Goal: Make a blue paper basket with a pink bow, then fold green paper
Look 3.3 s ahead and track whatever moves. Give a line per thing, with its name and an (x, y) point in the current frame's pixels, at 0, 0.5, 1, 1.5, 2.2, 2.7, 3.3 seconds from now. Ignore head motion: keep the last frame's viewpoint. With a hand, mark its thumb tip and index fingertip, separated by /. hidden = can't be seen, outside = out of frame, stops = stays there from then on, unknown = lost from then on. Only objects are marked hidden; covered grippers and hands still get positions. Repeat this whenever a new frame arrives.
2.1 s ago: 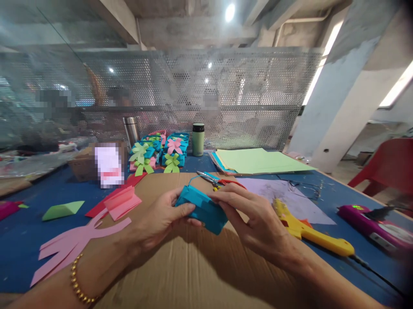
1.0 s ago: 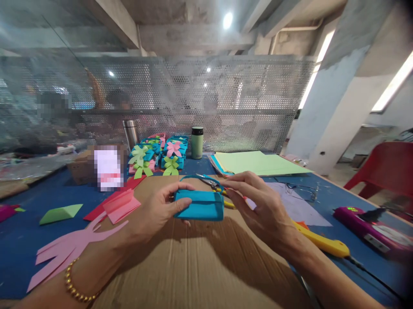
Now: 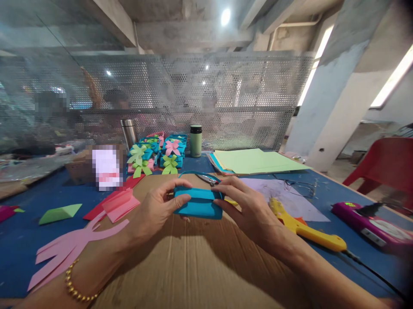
blue paper basket: (199, 203) (197, 204) (198, 201) (200, 206) (196, 211) (195, 209) (206, 197)
left hand: (192, 193)/(191, 188) (192, 191)/(190, 188) (195, 197)/(192, 180) (197, 206)/(194, 183) (198, 203)/(193, 181) (194, 194)/(193, 193) (192, 193)/(197, 184)
right hand: (218, 197)/(211, 196) (217, 197)/(209, 196) (218, 196)/(206, 189) (210, 208)/(199, 195) (207, 215)/(193, 200) (210, 210)/(197, 205) (213, 197)/(208, 199)

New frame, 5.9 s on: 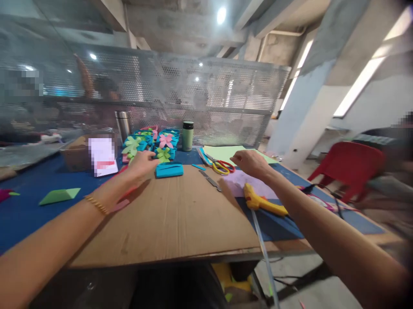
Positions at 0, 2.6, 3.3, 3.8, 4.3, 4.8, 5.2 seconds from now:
pink paper bow cutout: (106, 209) (106, 209) (106, 209) (89, 210) (85, 215) (110, 212) (180, 199)
left hand: (162, 159)/(160, 157) outside (63, 209)/(81, 197) (83, 209)/(88, 205) (97, 202)/(83, 207) (116, 199)/(119, 201) (171, 189)/(171, 181)
right hand: (233, 163)/(237, 162) outside (163, 183)/(167, 178) (150, 200)/(147, 205) (131, 238)/(123, 247) (141, 214)/(142, 192) (186, 195)/(184, 181)

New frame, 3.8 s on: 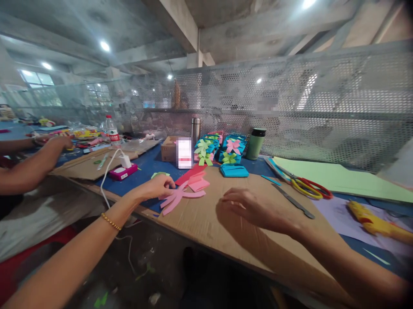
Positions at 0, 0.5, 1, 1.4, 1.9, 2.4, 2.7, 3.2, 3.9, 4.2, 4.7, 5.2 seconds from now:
pink paper bow cutout: (177, 195) (175, 197) (202, 200) (252, 211) (256, 220) (258, 226) (256, 224) (254, 223) (250, 223) stops
yellow hot glue gun: (376, 225) (376, 225) (376, 225) (376, 225) (376, 225) (376, 225) (376, 225) (376, 225) (378, 221) (377, 223) (358, 194) (307, 184)
left hand: (173, 193)/(174, 190) (181, 191)/(173, 191) (215, 193)/(209, 195) (253, 199)/(249, 190) (271, 247)/(260, 235) (287, 260)/(267, 241) (284, 252)/(267, 236) (282, 249)/(266, 230) (271, 242)/(267, 232) (265, 239)/(265, 235) (267, 237)/(264, 233) (259, 228)/(262, 229)
right hand: (228, 203)/(222, 207) (221, 231)/(211, 236) (235, 214)/(226, 193) (271, 211)/(265, 194) (316, 201)/(305, 198) (329, 204)/(327, 212) (304, 179)/(304, 190) (288, 196)/(290, 207) (389, 232)/(390, 234) (381, 237)/(390, 229) (360, 208)/(350, 206) (309, 200)/(301, 210)

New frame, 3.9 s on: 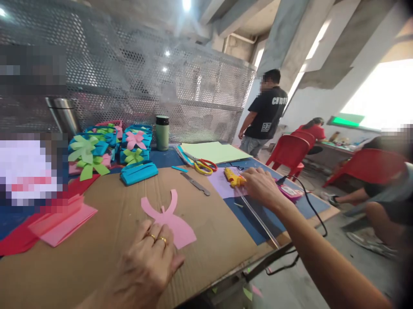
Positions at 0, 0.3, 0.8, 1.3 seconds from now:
yellow hot glue gun: (235, 179) (235, 179) (225, 168) (193, 177)
left hand: (177, 249)/(175, 236) (174, 245)/(175, 237) (174, 244)/(174, 236) (166, 238)/(171, 233)
right hand: (239, 182)/(239, 183) (237, 185)/(239, 178) (227, 176)/(223, 174) (199, 189)/(197, 196)

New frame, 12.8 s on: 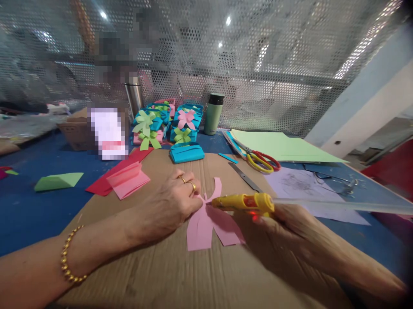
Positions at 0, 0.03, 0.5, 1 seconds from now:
right hand: (251, 216)/(241, 217) (251, 216)/(240, 217) (253, 215)/(247, 222) (253, 216)/(240, 216)

